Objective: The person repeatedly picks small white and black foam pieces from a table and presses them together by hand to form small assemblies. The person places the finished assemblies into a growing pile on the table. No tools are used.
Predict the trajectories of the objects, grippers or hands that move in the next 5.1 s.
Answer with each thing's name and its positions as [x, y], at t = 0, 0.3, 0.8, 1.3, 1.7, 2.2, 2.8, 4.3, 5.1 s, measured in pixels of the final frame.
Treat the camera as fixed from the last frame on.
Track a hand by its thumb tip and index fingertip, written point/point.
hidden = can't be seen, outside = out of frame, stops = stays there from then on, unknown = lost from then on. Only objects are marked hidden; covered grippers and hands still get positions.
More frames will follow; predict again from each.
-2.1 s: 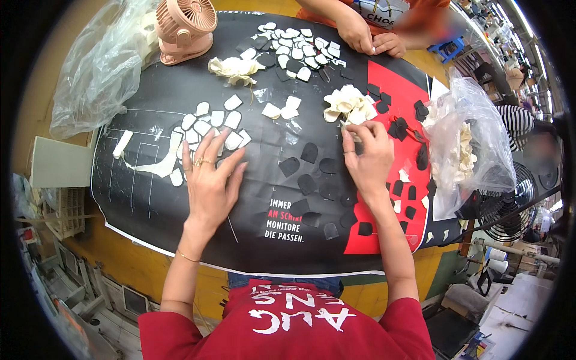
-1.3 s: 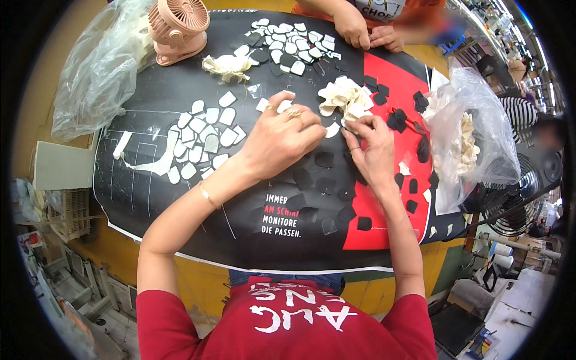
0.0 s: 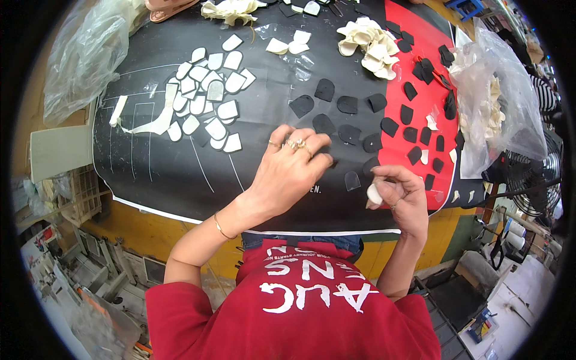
white foam piece: [374, 194] [393, 195] [353, 189] [332, 207] [323, 178] [323, 175] [323, 174] [248, 140] [248, 140]
black foam piece: [352, 181] [352, 181] [352, 181] [352, 181] [328, 184] [327, 183] [325, 181] hidden hidden
black foam piece: [329, 162] [338, 155] [338, 155] [338, 155] [338, 155] [338, 155] [338, 155] [345, 149] [316, 157]
left hand: [322, 169]/[327, 157] [319, 184]/[329, 175] [319, 206]/[317, 186] [329, 211]/[328, 200] [305, 196]/[310, 179] [307, 196]/[314, 179] [308, 195]/[318, 177] [240, 169]/[231, 145] [309, 181]/[312, 162]
right hand: [379, 185]/[374, 169] [395, 187]/[392, 171] [356, 182]/[354, 164] [342, 210]/[339, 192] [336, 179]/[336, 168] [334, 179]/[335, 171] [332, 179]/[333, 170] [347, 162]/[354, 151] [426, 157]/[434, 148]

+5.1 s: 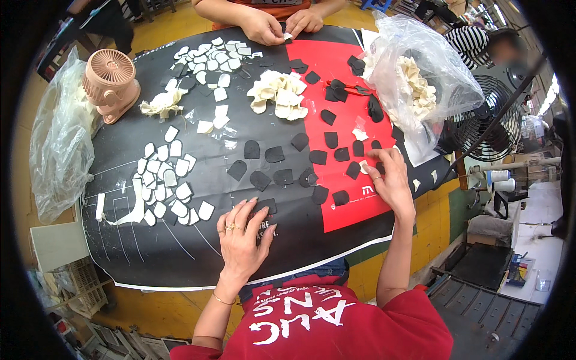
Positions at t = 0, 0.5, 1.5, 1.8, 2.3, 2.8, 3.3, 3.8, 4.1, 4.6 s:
white foam piece: [364, 166] [345, 195] [270, 208] [266, 208] stops
left hand: [270, 228]/[266, 211] [310, 240]/[299, 208] [265, 230]/[263, 210] [265, 232]/[264, 212] [266, 232]/[264, 213] [265, 232]/[262, 214] [263, 233]/[265, 213] [262, 231]/[264, 214] [260, 231]/[263, 213] [258, 225]/[260, 211]
right hand: [371, 165]/[375, 154] [354, 193]/[362, 188] [283, 209]/[283, 203] [278, 208]/[280, 205] [277, 209]/[279, 207] [275, 208]/[277, 206] [270, 211]/[275, 207] [276, 205]/[283, 206] [278, 206]/[285, 198] [280, 199]/[290, 179]

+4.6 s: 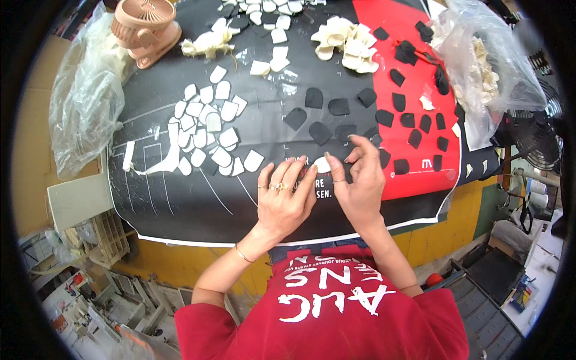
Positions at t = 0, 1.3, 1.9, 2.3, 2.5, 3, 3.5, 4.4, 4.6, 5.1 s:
white foam piece: [322, 165] [265, 159] stops
white foam piece: [427, 103] [411, 118] [358, 176] [420, 149] [425, 147] [411, 143] [350, 178] [351, 169] [340, 179] [346, 192]
white foam piece: hidden [406, 108] [349, 164] [342, 147] [391, 66] [413, 86] stops
black foam piece: [320, 133] [320, 133] [320, 133] [320, 133] [320, 133] [320, 133] [320, 133] [330, 157] stops
left hand: [307, 184]/[312, 169] [348, 189]/[349, 176] [349, 170]/[352, 168] [347, 148]/[345, 152] [385, 82]/[386, 77] [386, 115]/[376, 124] [336, 181]/[340, 173] [329, 174]/[322, 164] [337, 198]/[326, 183] [336, 199]/[334, 187]
right hand: [336, 157]/[351, 138] [420, 133]/[425, 127] [357, 186]/[371, 173] [419, 153]/[415, 147] [433, 155]/[429, 143] [403, 156]/[408, 148] [341, 194]/[351, 167] [353, 167]/[351, 154] [345, 174]/[344, 166] [350, 194]/[347, 185]

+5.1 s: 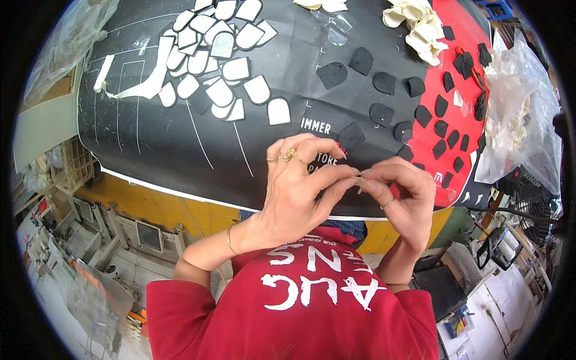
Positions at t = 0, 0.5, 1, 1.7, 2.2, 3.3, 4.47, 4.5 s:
white foam piece: [358, 180] [348, 142] [346, 141] [343, 140] [344, 139] [344, 132] [212, 100] [213, 101]
left hand: [344, 182]/[347, 170] [325, 169]/[336, 147] [323, 170]/[334, 148] [321, 169]/[335, 148] [319, 168]/[335, 147] [325, 156]/[335, 140] [243, 127]/[228, 100] [242, 128]/[230, 102]
right hand: [362, 183]/[363, 172] [357, 139]/[357, 134] [354, 139]/[356, 133] [353, 139]/[354, 133] [349, 137]/[364, 116] [358, 115]/[389, 108] [473, 159]/[476, 157] [476, 160]/[478, 158]

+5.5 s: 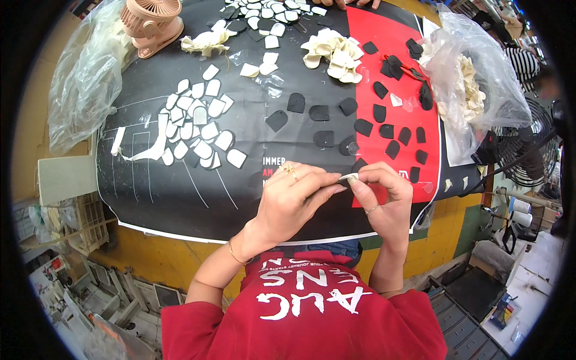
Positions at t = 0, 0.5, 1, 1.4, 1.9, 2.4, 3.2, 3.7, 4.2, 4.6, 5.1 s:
white foam piece: [350, 177] [401, 167] [371, 182] [355, 191] [336, 195] [330, 207] [327, 175] stops
left hand: [332, 189]/[333, 179] [364, 154]/[374, 138] [352, 186]/[355, 180] [327, 199]/[338, 196] [323, 199]/[328, 187] [320, 204]/[326, 206] [316, 190]/[319, 176] [319, 189]/[325, 174] [320, 190]/[327, 175] [320, 188]/[326, 175] [321, 190]/[325, 179]
right hand: [352, 183]/[354, 176] [406, 170]/[402, 164] [370, 182]/[373, 178] [358, 193]/[350, 192] [335, 200]/[340, 185] [333, 216]/[344, 177] [328, 196]/[330, 185] [333, 190]/[334, 181] [334, 188]/[336, 181] [334, 187]/[333, 179] [333, 190]/[333, 185]

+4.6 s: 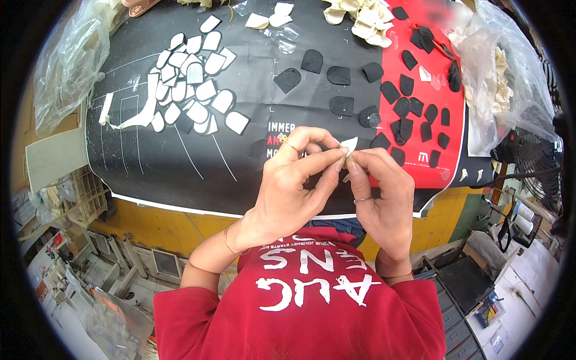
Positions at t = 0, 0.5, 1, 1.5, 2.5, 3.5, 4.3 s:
white foam piece: [348, 146] [351, 150] [347, 142] [451, 85] [439, 91] stops
white foam piece: [256, 21] [256, 21] [256, 21] [256, 21] [254, 18] [337, 154] [335, 153]
left hand: [334, 164]/[343, 150] [335, 166]/[342, 155] [334, 157]/[342, 147] [319, 133]/[305, 135] [303, 119]/[299, 115] [324, 162]/[332, 148] [324, 163]/[329, 152]
right hand: [351, 164]/[350, 155] [349, 167]/[350, 162] [350, 159]/[352, 156] [461, 94]/[462, 103] [269, 25]/[273, 20] [345, 162]/[341, 156] [339, 168]/[337, 159]

